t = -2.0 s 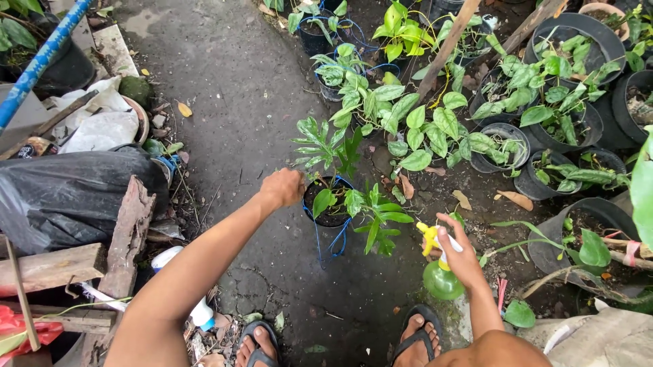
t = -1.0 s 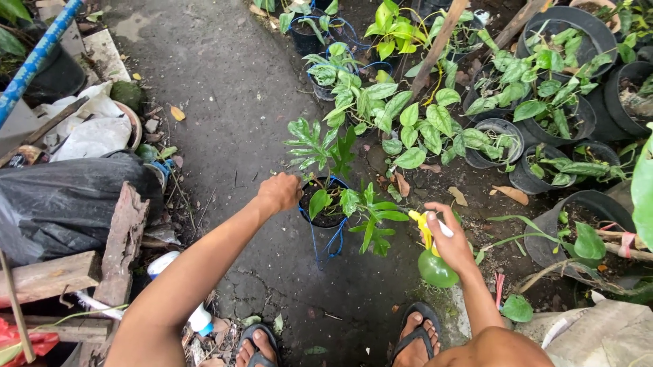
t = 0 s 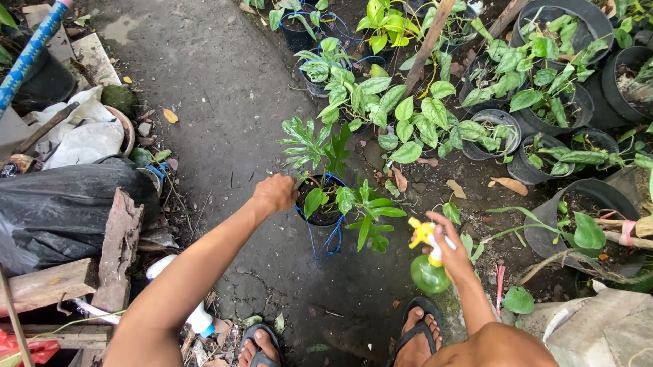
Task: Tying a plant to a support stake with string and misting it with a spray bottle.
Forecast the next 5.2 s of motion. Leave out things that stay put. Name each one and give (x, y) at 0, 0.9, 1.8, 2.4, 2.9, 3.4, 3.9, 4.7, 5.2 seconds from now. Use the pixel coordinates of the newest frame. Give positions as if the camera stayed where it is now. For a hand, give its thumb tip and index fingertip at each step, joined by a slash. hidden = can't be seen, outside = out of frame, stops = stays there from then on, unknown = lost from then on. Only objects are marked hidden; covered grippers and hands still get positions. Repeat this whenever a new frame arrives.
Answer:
green spray bottle with yellow and white trigger: (428, 265) (400, 258) stops
left hand: (296, 197)/(291, 196) (281, 222)/(279, 231) (341, 246)/(347, 260) (330, 239)/(332, 241) (341, 234)/(316, 259) (330, 218)/(318, 229) (361, 166)/(360, 171) (354, 193)/(363, 193) (358, 181)/(374, 180)
right hand: (440, 225)/(431, 213) (400, 253)/(405, 227) (347, 249)/(343, 225) (353, 233)/(353, 232) (393, 236)/(392, 231) (408, 223)/(413, 219) (415, 183)/(421, 183) (411, 212)/(415, 213) (415, 201)/(419, 203)

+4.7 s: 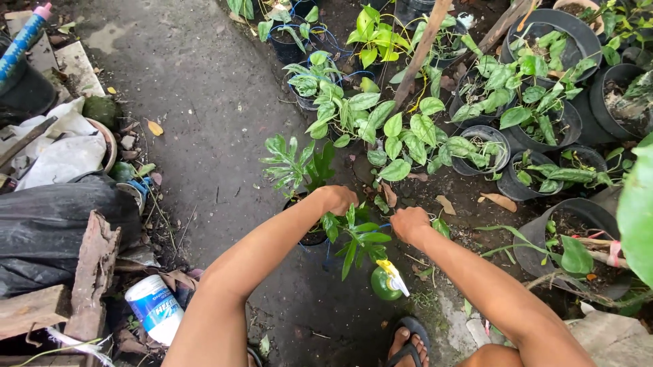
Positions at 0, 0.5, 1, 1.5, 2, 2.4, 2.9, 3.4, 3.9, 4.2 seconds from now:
lobed-leaf plant in black pot with blue string hanger: (309, 219) (311, 218) (311, 220) (310, 221) (300, 228) (299, 222) (300, 228) (299, 234) (293, 235) (290, 234)
left hand: (342, 207)/(352, 206) (347, 196)/(363, 194) (351, 199)/(357, 202) (355, 194)/(361, 199) (329, 194)/(340, 186) (308, 251)/(318, 224) (327, 267)/(320, 263) (306, 220)/(306, 236) (292, 201)/(296, 201) (298, 187)/(295, 190)
right hand: (401, 227)/(405, 227) (404, 216)/(408, 218) (402, 212)/(409, 214) (446, 236)/(440, 241) (412, 201)/(412, 211) (382, 192)/(387, 200) (403, 216)/(407, 230) (346, 179)/(349, 193) (307, 150)/(305, 155) (329, 142)/(345, 133)

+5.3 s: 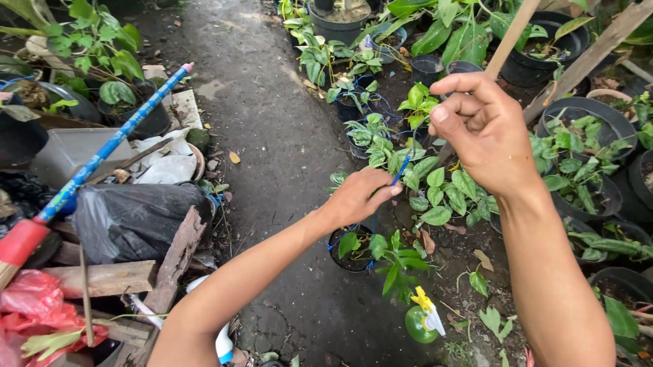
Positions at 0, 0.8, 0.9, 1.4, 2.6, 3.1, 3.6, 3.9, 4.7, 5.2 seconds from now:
lobed-leaf plant in black pot with blue string hanger: (352, 248) (358, 250) (360, 248) (391, 147) hidden hidden hidden hidden hidden hidden
left hand: (398, 189)/(389, 198) (403, 99)/(412, 106) (404, 93)/(412, 101) outside unknown
right hand: (432, 112)/(435, 91) (417, 113)/(388, 119) (380, 178)/(371, 174) (404, 130)/(388, 129) unknown

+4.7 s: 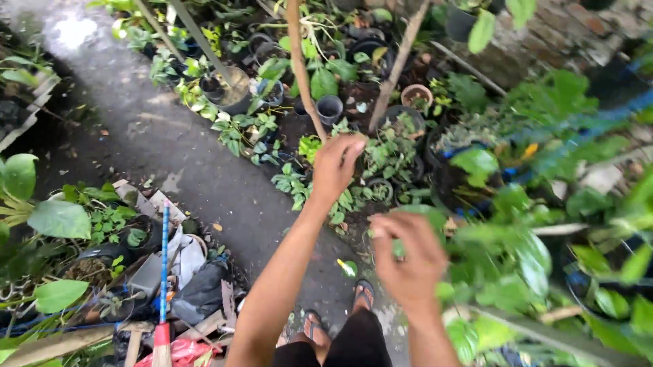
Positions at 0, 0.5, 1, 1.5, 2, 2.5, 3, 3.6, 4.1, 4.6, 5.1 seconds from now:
green spray bottle with yellow and white trigger: (348, 268) (348, 268) (348, 268) (348, 268) (348, 268) (348, 268) (348, 268) (330, 270) (314, 280) (312, 294) (314, 293)
hanging potted plant with heart-shaped leaves: (345, 202) (345, 202) (345, 202) (331, 213) (309, 243) (305, 244) (301, 246) (299, 249) (302, 241) (309, 240) (299, 247)
left hand: (361, 146)/(363, 149) (311, 202)/(313, 203) (321, 204)/(324, 202) (312, 219)/(312, 212) (307, 233)/(309, 228) (298, 237)/(299, 236) (286, 242)/(286, 245) (288, 237)/(291, 233) (290, 231)/(293, 226) (296, 231)/(298, 234) (288, 236)/(288, 237)
right hand: (385, 223)/(377, 219) (333, 195)/(341, 187) (333, 179)/(332, 182) (324, 198)/(327, 205) (304, 224)/(300, 221) (307, 227)/(300, 219) (364, 268)/(346, 255) (333, 270)/(327, 261) (316, 263)/(314, 265) (314, 276)/(311, 279) (317, 271)/(312, 280)

